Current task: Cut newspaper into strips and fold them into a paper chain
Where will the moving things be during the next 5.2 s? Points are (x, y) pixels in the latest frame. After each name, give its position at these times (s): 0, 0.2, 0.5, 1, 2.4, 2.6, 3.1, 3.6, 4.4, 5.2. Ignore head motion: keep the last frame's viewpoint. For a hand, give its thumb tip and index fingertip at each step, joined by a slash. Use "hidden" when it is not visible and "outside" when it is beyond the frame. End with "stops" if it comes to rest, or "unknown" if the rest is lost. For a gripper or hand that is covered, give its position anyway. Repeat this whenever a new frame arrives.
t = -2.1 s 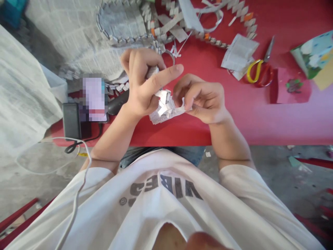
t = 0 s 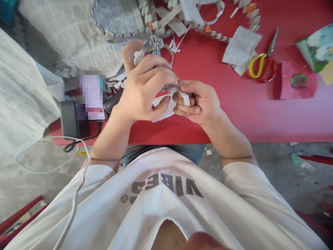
folded newspaper chain with a red paper end: (171, 90) (174, 90) (174, 90) (181, 101) (182, 86) (171, 85) (164, 84) (163, 83) (168, 79) (169, 80)
right hand: (177, 84)/(187, 99) (180, 79)/(190, 96) (178, 84)/(193, 99) (174, 86)/(190, 100) (192, 75)/(192, 90) (186, 75)/(183, 85) (174, 88)/(174, 90) (174, 76)/(176, 86) (167, 87)/(175, 86) (167, 90)/(188, 81)

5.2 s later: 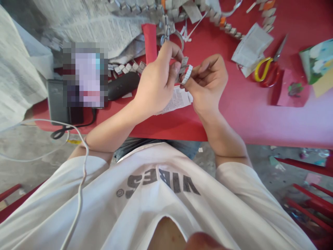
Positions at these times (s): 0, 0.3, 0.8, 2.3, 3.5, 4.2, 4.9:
folded newspaper chain with a red paper end: (183, 69) (184, 71) (183, 72) (189, 74) (179, 69) (179, 80) (179, 74)
left hand: (183, 64)/(181, 67) (183, 66)/(179, 70) (183, 64)/(176, 74) (191, 71)/(182, 79) (184, 50)/(178, 74) (188, 68)/(178, 83) (180, 59)/(178, 76)
right hand: (178, 80)/(202, 73) (178, 81)/(203, 73) (179, 75)/(204, 79) (187, 63)/(186, 68) (190, 75)/(191, 68) (189, 67)/(196, 62) (186, 77)/(183, 75)

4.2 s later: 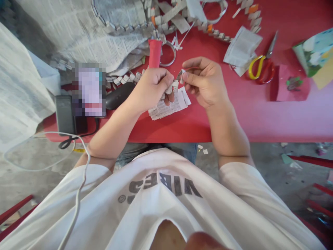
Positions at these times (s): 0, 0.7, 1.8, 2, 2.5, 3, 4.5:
folded newspaper chain with a red paper end: (172, 86) (171, 80) (170, 80) (171, 82) (174, 78) (173, 80) (179, 82)
left hand: (178, 75)/(171, 89) (170, 67)/(170, 82) (169, 66)/(166, 81) (170, 67)/(167, 82) (177, 76)/(170, 85) (174, 79)/(170, 89) (181, 72)/(174, 81)
right hand: (179, 74)/(186, 68) (178, 83)/(176, 81) (178, 86)/(185, 93) (178, 86)/(185, 93) (181, 80)/(180, 75) (177, 84)/(180, 84) (188, 74)/(189, 73)

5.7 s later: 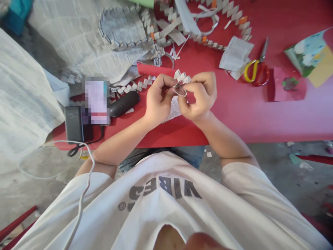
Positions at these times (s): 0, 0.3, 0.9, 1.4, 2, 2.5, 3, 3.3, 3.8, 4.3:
folded newspaper chain with a red paper end: (181, 77) (186, 75) (186, 75) (186, 76) (187, 75) (187, 70) (188, 70) (189, 71) (186, 71) (181, 74)
left hand: (178, 88)/(176, 89) (179, 92)/(175, 89) (182, 95)/(175, 93) (180, 92)/(174, 91) (182, 95)/(174, 92) (178, 91)/(170, 90) (181, 94)/(175, 92) (181, 93)/(178, 92) (181, 93)/(175, 88) (179, 90)/(178, 85)
right hand: (180, 90)/(181, 90) (184, 94)/(182, 88) (180, 92)/(180, 88) (180, 91)/(179, 90) (182, 93)/(180, 89) (181, 95)/(176, 90) (184, 96)/(182, 90) (187, 95)/(185, 90) (182, 89)/(179, 89) (185, 87)/(181, 84)

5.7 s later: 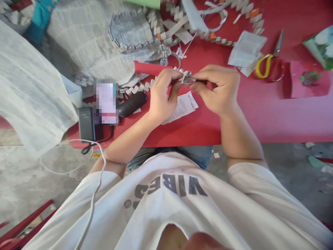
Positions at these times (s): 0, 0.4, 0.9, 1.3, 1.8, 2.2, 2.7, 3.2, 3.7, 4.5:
folded newspaper chain with a red paper end: (183, 75) (185, 75) (190, 82) (185, 83) (186, 81) (184, 78) (185, 79) (186, 80) (186, 82) (188, 87)
left hand: (182, 85)/(182, 82) (184, 85)/(182, 83) (185, 87)/(191, 82) (179, 85)/(184, 76) (181, 84)/(185, 76) (179, 82)/(181, 73) (181, 84)/(185, 75) (182, 83)/(185, 80) (183, 84)/(185, 80) (185, 87)/(187, 86)
right hand: (189, 89)/(189, 84) (191, 87)/(190, 79) (190, 83)/(193, 85) (186, 83)/(190, 91) (189, 82)/(189, 88) (187, 84)/(187, 84) (189, 84)/(189, 85) (188, 88)/(188, 79) (194, 83)/(192, 81) (187, 88)/(192, 91)

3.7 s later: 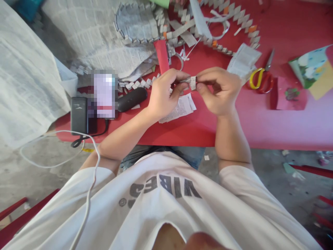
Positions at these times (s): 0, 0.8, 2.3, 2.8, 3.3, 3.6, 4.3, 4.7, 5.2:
folded newspaper chain with a red paper end: (189, 83) (190, 88) (187, 82) (187, 82) (188, 87) (185, 89) (188, 86) stops
left hand: (187, 84)/(188, 80) (188, 87)/(189, 87) (191, 86)/(185, 84) (187, 82)/(185, 81) (187, 85)/(184, 88) (186, 85)/(184, 82) (181, 92)/(184, 80) (196, 96)/(195, 83) (193, 94)/(188, 92)
right hand: (198, 85)/(195, 83) (190, 88)/(194, 92) (193, 88)/(194, 87) (192, 89)/(195, 78) (195, 87)/(190, 77) (193, 90)/(187, 79) (188, 94)/(195, 74) (191, 94)/(196, 78) (189, 97)/(193, 92)

